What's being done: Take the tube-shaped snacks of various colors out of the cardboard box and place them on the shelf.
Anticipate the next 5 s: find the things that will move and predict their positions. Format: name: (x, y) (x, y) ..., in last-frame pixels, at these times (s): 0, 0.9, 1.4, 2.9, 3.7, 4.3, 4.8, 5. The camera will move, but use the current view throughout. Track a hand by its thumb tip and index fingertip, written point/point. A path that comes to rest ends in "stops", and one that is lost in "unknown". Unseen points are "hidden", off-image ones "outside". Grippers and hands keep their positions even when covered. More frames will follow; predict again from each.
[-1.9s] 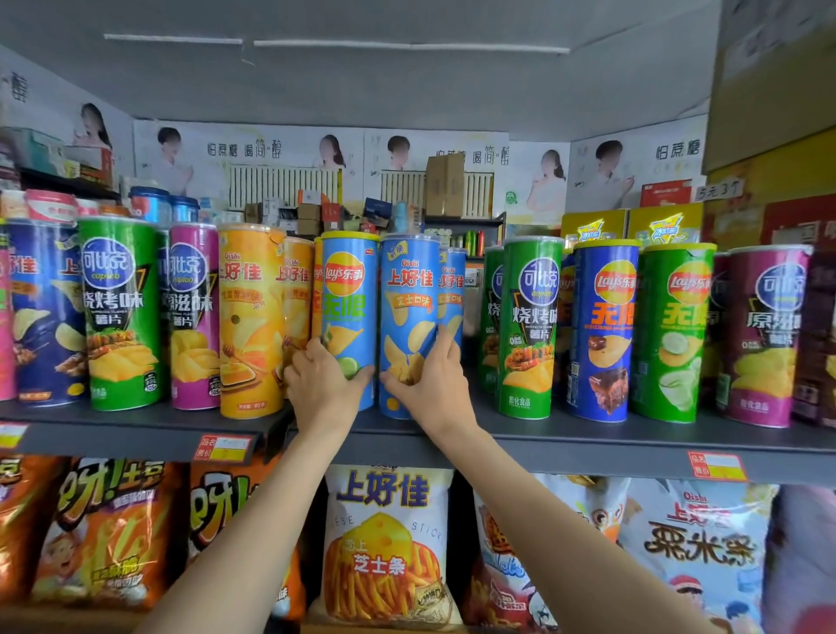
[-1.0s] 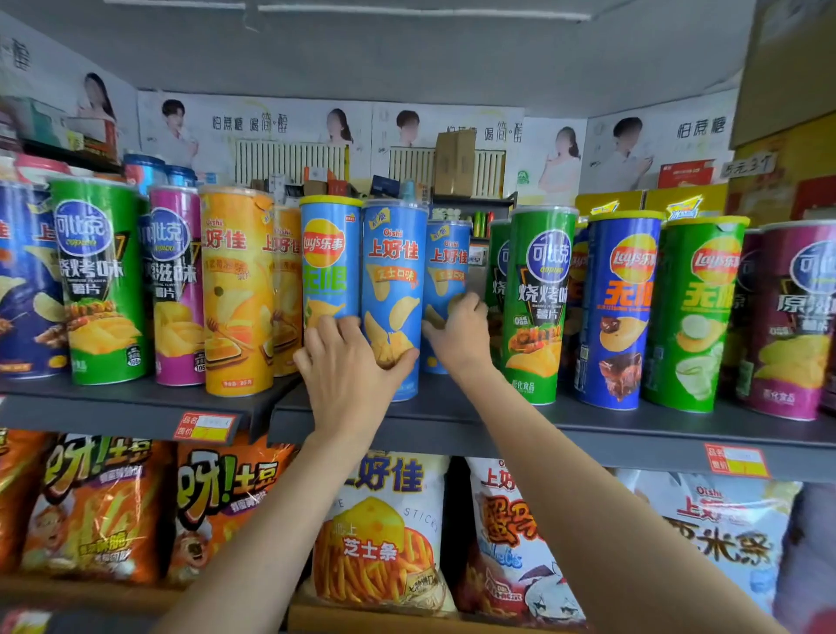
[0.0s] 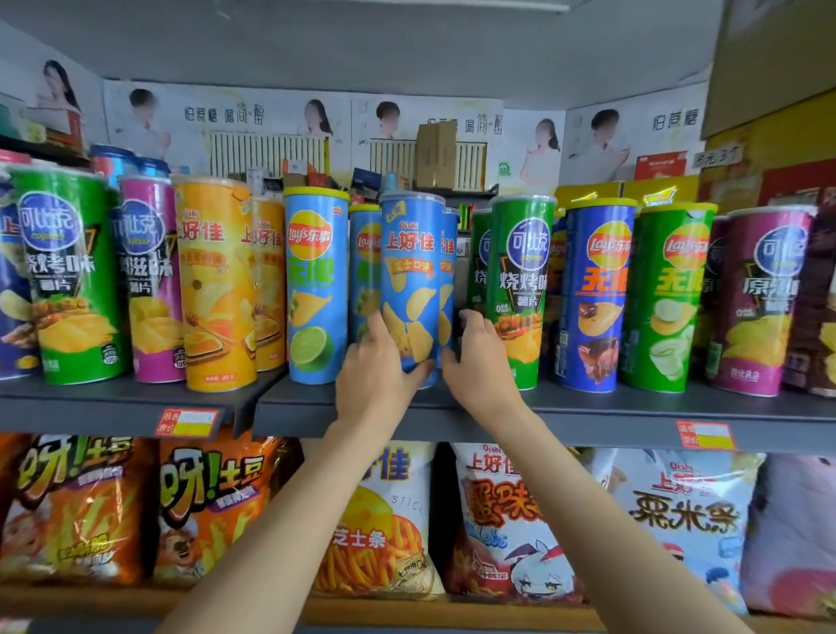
light blue Lay's lime chip tube: (317, 285) (317, 285) (313, 284) (368, 286) (349, 289) stops
blue Oishi cheese chip tube: (411, 289) (439, 290) (430, 292) stops
yellow Oishi honey butter chip tube: (217, 284) (217, 284) (217, 284) (217, 284) (216, 284) (151, 287) stops
left hand: (434, 356)/(376, 307) (421, 342)/(382, 303) (282, 350)/(267, 306) (382, 336)/(342, 305) (228, 320)/(178, 283) (131, 289)/(107, 260) (168, 299)/(116, 259) (168, 299)/(116, 259)
right hand: (452, 347)/(459, 314) (468, 352)/(466, 314) (301, 353)/(361, 303) (405, 357)/(402, 348) (225, 312)/(258, 307) (126, 317)/(196, 301) (243, 306)/(295, 298) (265, 306)/(316, 291)

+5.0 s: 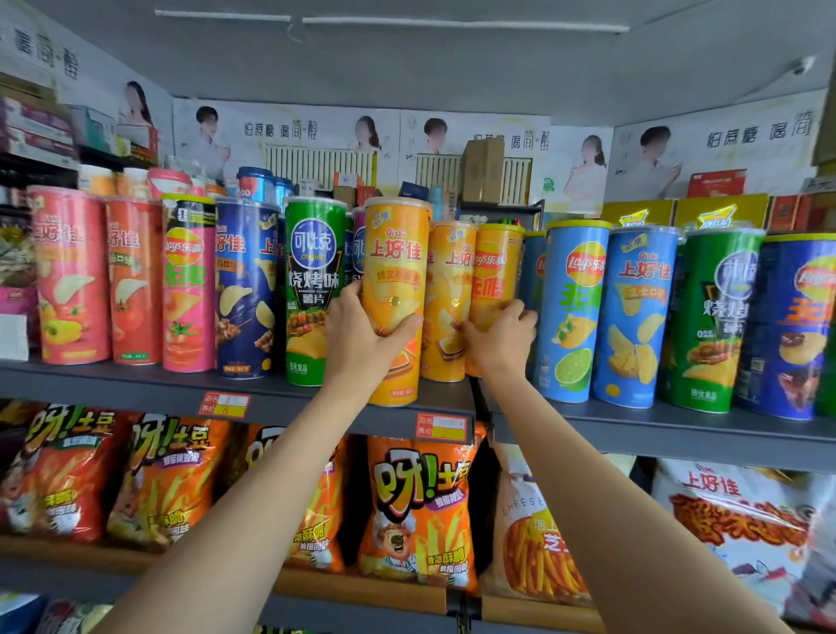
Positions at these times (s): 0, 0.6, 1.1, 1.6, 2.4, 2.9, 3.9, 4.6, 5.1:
yellow Oishi honey butter chip tube: (393, 302) (398, 301) (417, 301) (423, 301) (444, 303) (452, 302) (452, 302) (456, 302) (449, 299)
yellow Lay's chip tube: (494, 301) (499, 301) (505, 301) (516, 302) stops
purple Copico chip tube: (358, 255) (358, 255) (358, 255) (358, 255) (358, 255) (358, 255) (358, 255) (374, 296) (374, 294)
left hand: (417, 314)/(361, 277) (420, 313)/(365, 276) (443, 312)/(385, 276) (444, 339)/(390, 295) (467, 339)/(410, 302) (591, 368)/(569, 328) (496, 347)/(486, 304) (383, 357)/(370, 325) (394, 368)/(383, 336)
right hand: (464, 322)/(505, 309) (476, 342)/(520, 313) (478, 347)/(541, 302) (500, 360)/(536, 303) (553, 348)/(620, 306) (615, 344)/(688, 321) (558, 321)/(574, 304) (430, 356)/(488, 322) (424, 350)/(482, 318)

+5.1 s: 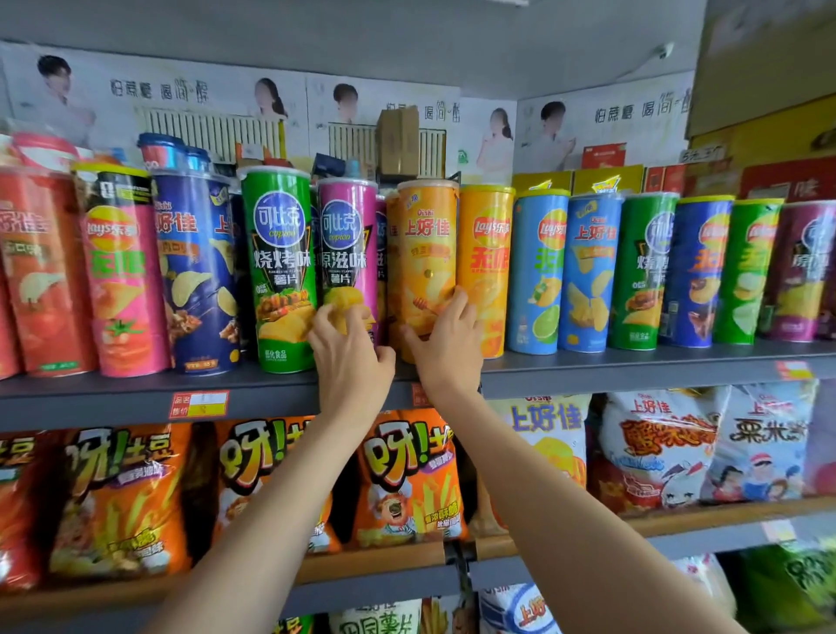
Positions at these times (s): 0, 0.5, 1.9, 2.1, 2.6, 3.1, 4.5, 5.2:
purple Copico chip tube: (349, 271) (350, 271) (363, 271) (354, 271) (352, 273) (367, 274) stops
green Copico barbecue chip tube: (281, 269) (281, 269) (281, 269) (282, 271) (288, 271) (294, 273) (308, 272) (290, 272)
left hand: (379, 344)/(362, 313) (390, 333)/(383, 309) (369, 306)/(350, 274) (299, 312)/(279, 275) (287, 319)/(237, 273) (302, 330)/(244, 286) (323, 330)/(269, 289) (261, 310)/(244, 267)
right hand: (405, 323)/(457, 287) (418, 320)/(461, 281) (470, 292)/(521, 266) (359, 276)/(400, 247) (322, 318)/(380, 295) (341, 331)/(408, 297) (412, 293)/(463, 284) (343, 283)/(378, 263)

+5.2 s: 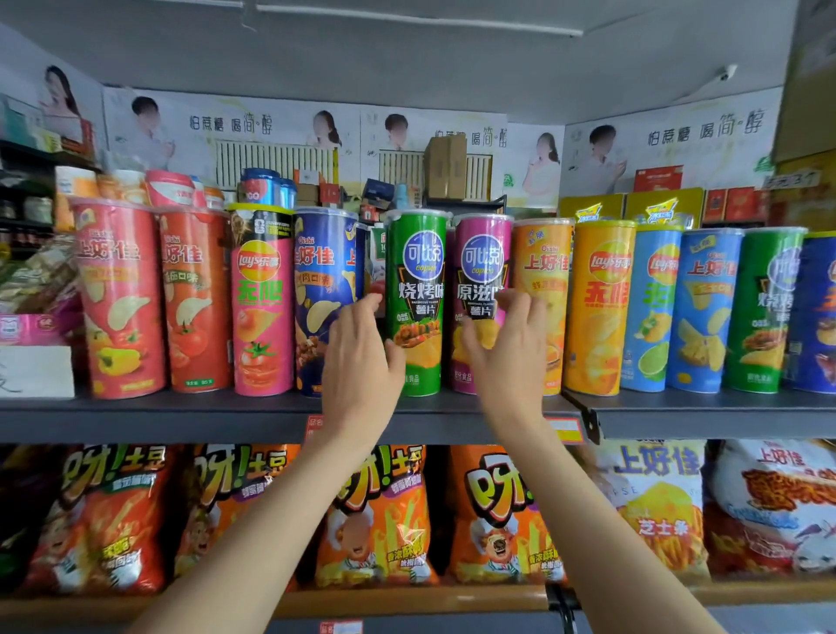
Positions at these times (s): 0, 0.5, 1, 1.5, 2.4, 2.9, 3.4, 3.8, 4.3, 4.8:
navy Oishi chip tube: (325, 302) (327, 300) (339, 304) (341, 302) (345, 300) (337, 301) (343, 301) (331, 302) stops
left hand: (389, 339)/(375, 297) (342, 359)/(297, 330) (350, 358)/(305, 336) (276, 348)/(246, 315) (287, 365)/(235, 330) (285, 367)/(239, 331) (271, 357)/(224, 322) (129, 339)/(77, 298) (138, 340)/(65, 266) (137, 339)/(76, 276)
right hand: (467, 315)/(499, 296) (386, 354)/(446, 316) (393, 347)/(441, 312) (317, 355)/(360, 316) (318, 357)/(365, 331) (309, 374)/(360, 338) (318, 364)/(367, 322) (174, 333)/(224, 315) (165, 361)/(224, 330) (164, 362)/(217, 338)

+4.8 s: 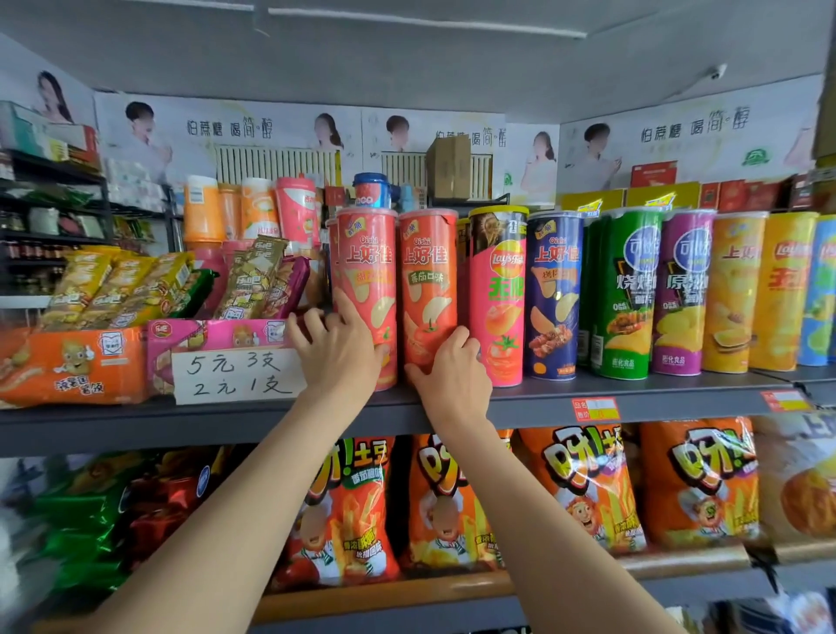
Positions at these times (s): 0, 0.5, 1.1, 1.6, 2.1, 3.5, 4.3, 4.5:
pink Oishi pepper chip tube: (366, 299) (369, 300) (369, 300) (366, 304) (366, 283) (292, 300) (320, 277) (361, 275)
left hand: (386, 338)/(330, 280) (451, 344)/(406, 289) (314, 272)/(284, 220) (338, 267)/(319, 199) (394, 250)/(337, 209) (313, 259)/(255, 223) (340, 236)/(280, 204) (380, 236)/(318, 204)
right hand: (411, 358)/(454, 334) (488, 345)/(527, 317) (411, 232)/(408, 222) (376, 232)/(357, 191) (371, 165)/(364, 158) (354, 257)/(352, 213) (391, 242)/(390, 212) (428, 223)/(437, 188)

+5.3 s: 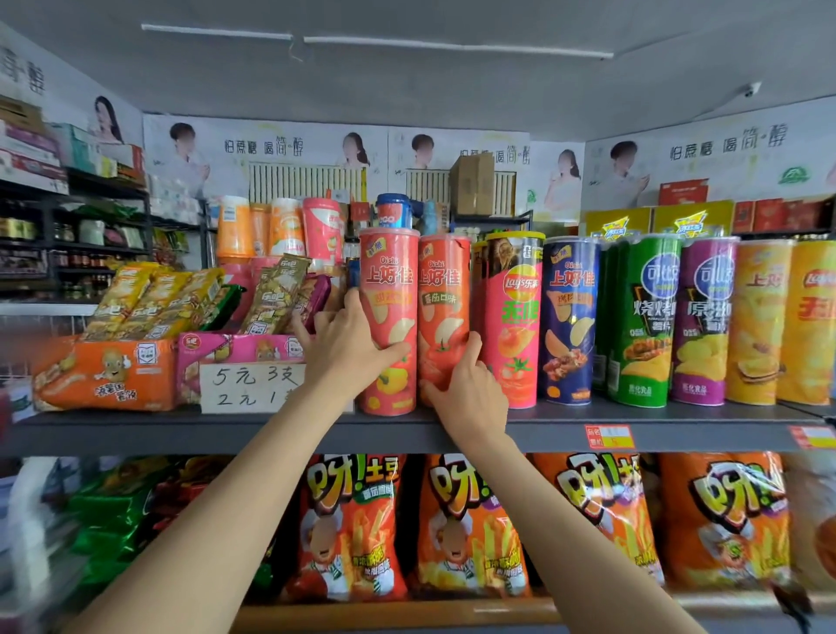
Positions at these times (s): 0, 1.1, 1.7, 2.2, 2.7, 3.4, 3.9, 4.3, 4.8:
navy Oishi chip tube: (570, 320) (570, 320) (570, 320) (570, 320) (569, 317) (572, 316) (591, 319) (586, 317) (602, 320)
left hand: (410, 338)/(353, 284) (389, 369)/(363, 323) (468, 394)/(470, 360) (464, 394)/(468, 359) (532, 391)/(535, 358) (525, 395)/(533, 364) (591, 377)/(592, 351) (594, 394)/(597, 387) (580, 404)/(579, 379)
right hand: (423, 375)/(474, 328) (424, 378)/(474, 338) (498, 376)/(544, 343) (487, 376)/(534, 358) (545, 377)/(593, 363) (544, 385)/(591, 366) (644, 356)/(679, 331) (627, 391)/(664, 357) (651, 376)/(678, 341)

